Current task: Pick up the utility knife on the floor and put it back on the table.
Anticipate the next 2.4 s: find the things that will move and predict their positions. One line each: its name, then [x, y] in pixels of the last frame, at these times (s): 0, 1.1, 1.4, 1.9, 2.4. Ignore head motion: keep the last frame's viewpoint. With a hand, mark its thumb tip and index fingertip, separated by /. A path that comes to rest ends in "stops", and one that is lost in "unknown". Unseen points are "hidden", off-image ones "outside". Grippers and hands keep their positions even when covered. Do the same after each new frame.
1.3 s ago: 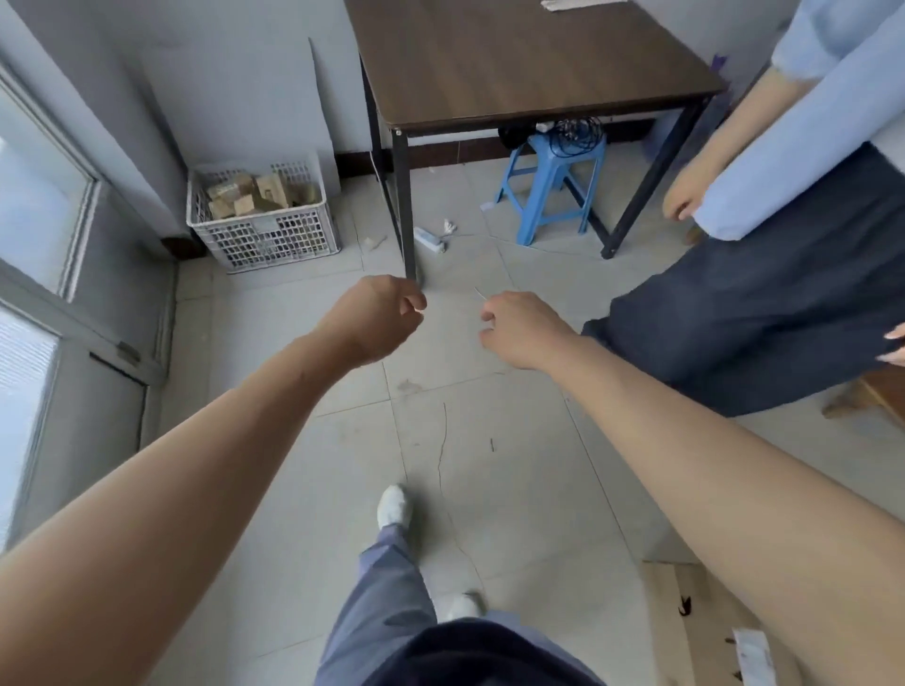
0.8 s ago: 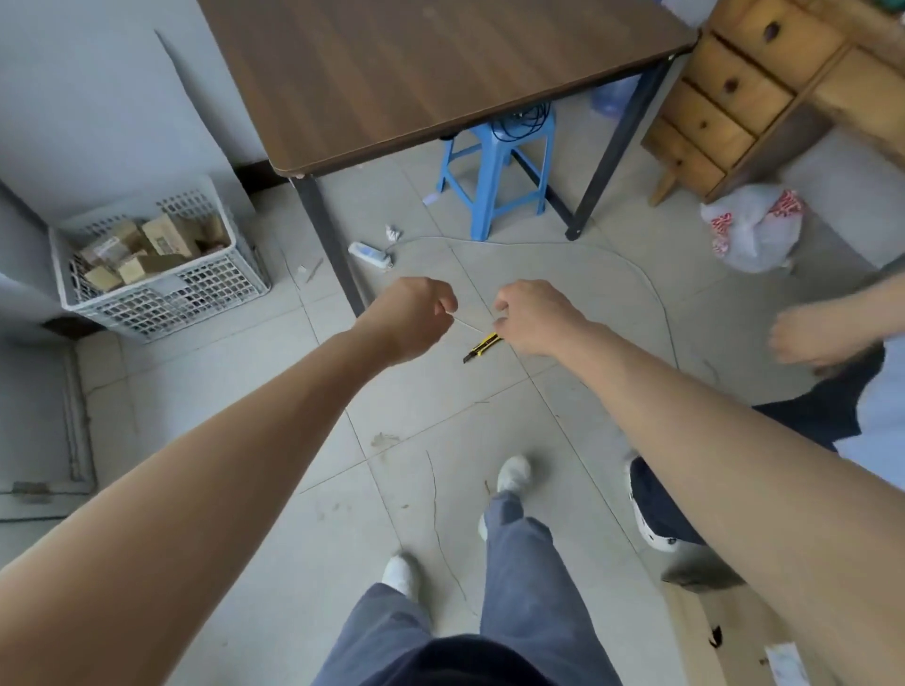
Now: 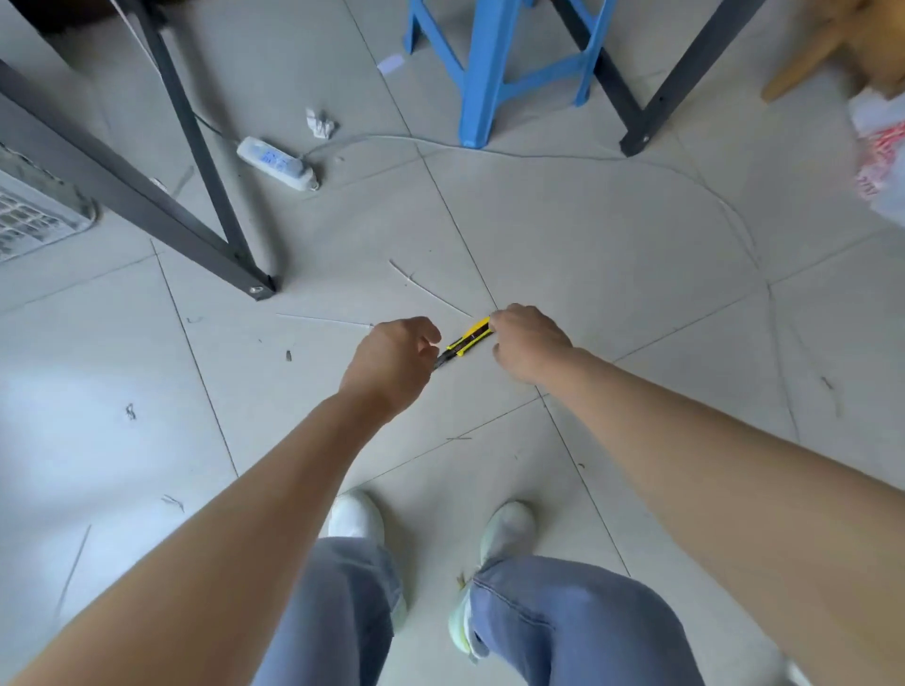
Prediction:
yellow and black utility knife: [468, 339] [454, 298] [461, 172] hidden hidden
left hand: [425, 344]/[439, 341] [426, 320]/[436, 316] [403, 234]/[430, 233] unknown
right hand: [508, 340]/[502, 332] [472, 308]/[475, 297] [484, 200]/[497, 177] unknown

